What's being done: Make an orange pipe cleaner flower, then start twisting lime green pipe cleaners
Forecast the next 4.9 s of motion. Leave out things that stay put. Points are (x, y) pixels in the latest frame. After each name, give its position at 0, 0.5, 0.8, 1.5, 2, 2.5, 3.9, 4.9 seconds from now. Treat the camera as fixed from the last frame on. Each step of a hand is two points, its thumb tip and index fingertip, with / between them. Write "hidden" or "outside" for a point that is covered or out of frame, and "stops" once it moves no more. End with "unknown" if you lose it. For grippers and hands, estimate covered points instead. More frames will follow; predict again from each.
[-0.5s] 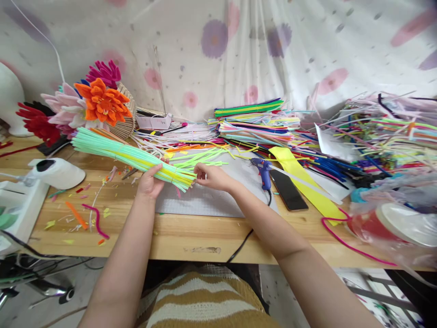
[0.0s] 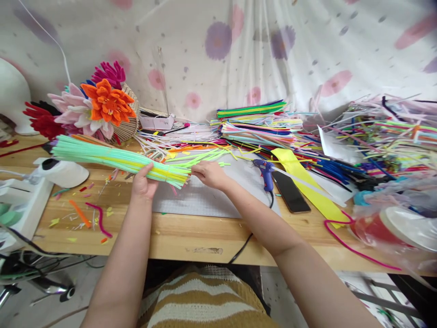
mint, orange and pink pipe cleaner bundle: (122, 160) (62, 177) (99, 166) (127, 169) (81, 175) hidden (159, 167) (148, 157)
left hand: (153, 164)/(149, 159) (84, 173)/(82, 167) (127, 168)/(125, 162) (146, 167)/(144, 163) (105, 171)/(106, 165) unknown
right hand: (195, 172)/(195, 175) (227, 158)/(225, 158) (215, 163)/(214, 151) (182, 176)/(180, 177) (226, 155)/(224, 156) (209, 158)/(207, 154) (190, 169)/(189, 165) (178, 181)/(178, 181)

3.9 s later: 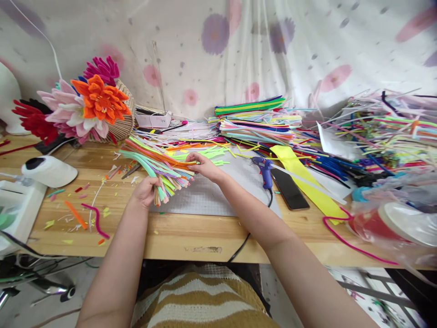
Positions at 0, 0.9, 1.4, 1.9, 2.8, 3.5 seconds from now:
mint, orange and pink pipe cleaner bundle: (156, 166) (144, 156) (141, 157) (125, 162) (141, 160) (133, 162)
left hand: (161, 183)/(171, 172) (167, 178)/(167, 168) (165, 175)/(161, 168) (143, 181)/(142, 168) (160, 180)/(159, 171) (160, 182)/(154, 175)
right hand: (188, 168)/(187, 163) (176, 180)/(176, 180) (179, 178)/(179, 179) (232, 154)/(230, 154) (181, 178)/(181, 179) (188, 176)/(189, 180)

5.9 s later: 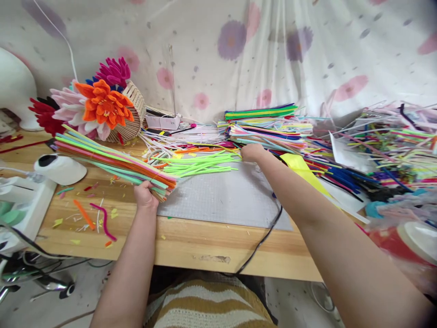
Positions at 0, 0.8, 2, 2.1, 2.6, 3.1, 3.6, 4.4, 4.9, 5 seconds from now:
mint, orange and pink pipe cleaner bundle: (116, 162) (145, 165) (162, 158) (158, 161) (156, 161) (156, 162) (157, 161) (149, 162) (137, 164) (134, 164)
single lime green pipe cleaner: hidden hidden hidden hidden hidden hidden (158, 150) (164, 165) (203, 159) (201, 159)
left hand: (152, 181)/(150, 175) (183, 184)/(181, 176) (187, 178)/(182, 171) (185, 177)/(180, 173) (179, 180)/(178, 175) (181, 180)/(178, 174) (183, 181)/(179, 171) (173, 175)/(170, 170) unknown
right hand: (244, 160)/(243, 157) (221, 161)/(220, 154) (192, 178)/(188, 179) (195, 184)/(190, 184) (188, 184)/(184, 183) (189, 182)/(186, 181) (184, 184)/(186, 185) (203, 187)/(204, 187) (247, 159)/(243, 159) (245, 155)/(241, 156)

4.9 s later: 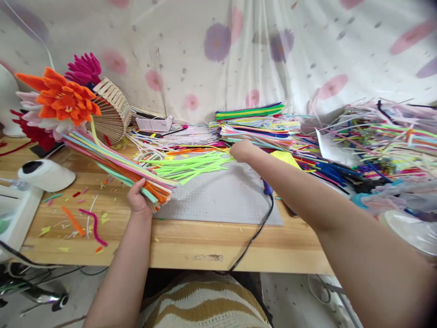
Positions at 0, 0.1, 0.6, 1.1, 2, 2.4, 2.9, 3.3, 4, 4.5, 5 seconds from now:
mint, orange and pink pipe cleaner bundle: (125, 167) (122, 168) (142, 165) (182, 137) (205, 149) (207, 154) (205, 156) (207, 159) (208, 156) (211, 156) (239, 139)
right hand: (237, 158)/(234, 159) (235, 154)/(232, 156) (194, 168)/(192, 156) (187, 171)/(184, 156) (210, 159)/(206, 156) (219, 166)/(209, 158) (213, 170)/(208, 155) (213, 170)/(211, 158) (221, 174)/(215, 164) (217, 173)/(212, 162) (230, 159)/(231, 149)

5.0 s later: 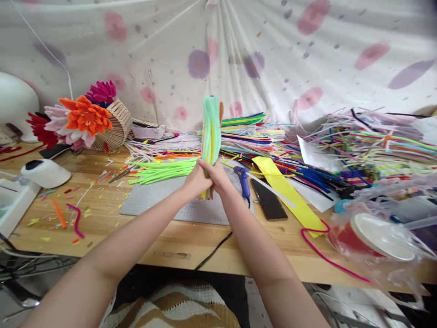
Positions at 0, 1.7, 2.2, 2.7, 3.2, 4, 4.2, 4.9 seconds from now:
mint, orange and pink pipe cleaner bundle: (210, 144) (232, 125) (235, 127) (236, 124) (237, 131) (232, 144) (231, 145) (233, 141)
green, blue and red pipe cleaner bundle: (242, 120) (242, 120) (242, 120) (242, 120) (242, 120) (233, 124) (232, 125) (242, 105)
left hand: (212, 177)/(211, 160) (194, 147)/(199, 145) (223, 139)/(231, 135) (225, 124)/(231, 120) (226, 144)/(233, 124) (225, 149)/(230, 144) (225, 148)/(230, 144) (226, 150)/(231, 135)
right hand: (199, 160)/(205, 153) (223, 135)/(226, 134) (243, 142)/(240, 137) (244, 131)/(244, 114) (248, 147)/(245, 137) (238, 134)/(238, 122) (237, 127)/(237, 116) (234, 107)/(241, 107)

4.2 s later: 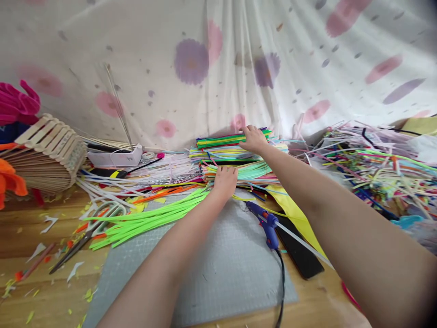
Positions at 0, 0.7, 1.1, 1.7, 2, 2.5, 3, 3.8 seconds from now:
mint, orange and pink pipe cleaner bundle: (240, 173) (241, 166) (256, 168) stops
green, blue and red pipe cleaner bundle: (231, 139) (252, 123) (193, 180) (211, 237) (204, 253) (208, 235) (200, 240) (199, 241)
single pink pipe cleaner: hidden (264, 175) (195, 242) (174, 290) (164, 253) hidden hidden hidden
left hand: (233, 177)/(237, 169) (233, 178)/(237, 158) (195, 194)/(202, 194) (190, 259)/(184, 259) (164, 231)/(162, 234) (201, 242)/(193, 226) (186, 258)/(194, 239) (184, 263)/(197, 242)
right hand: (241, 145)/(240, 132) (248, 128)/(253, 126) (181, 181)/(185, 183) (202, 227)/(197, 222) (196, 242)/(186, 234) (194, 233)/(200, 213) (211, 244)/(203, 218) (211, 247)/(200, 220)

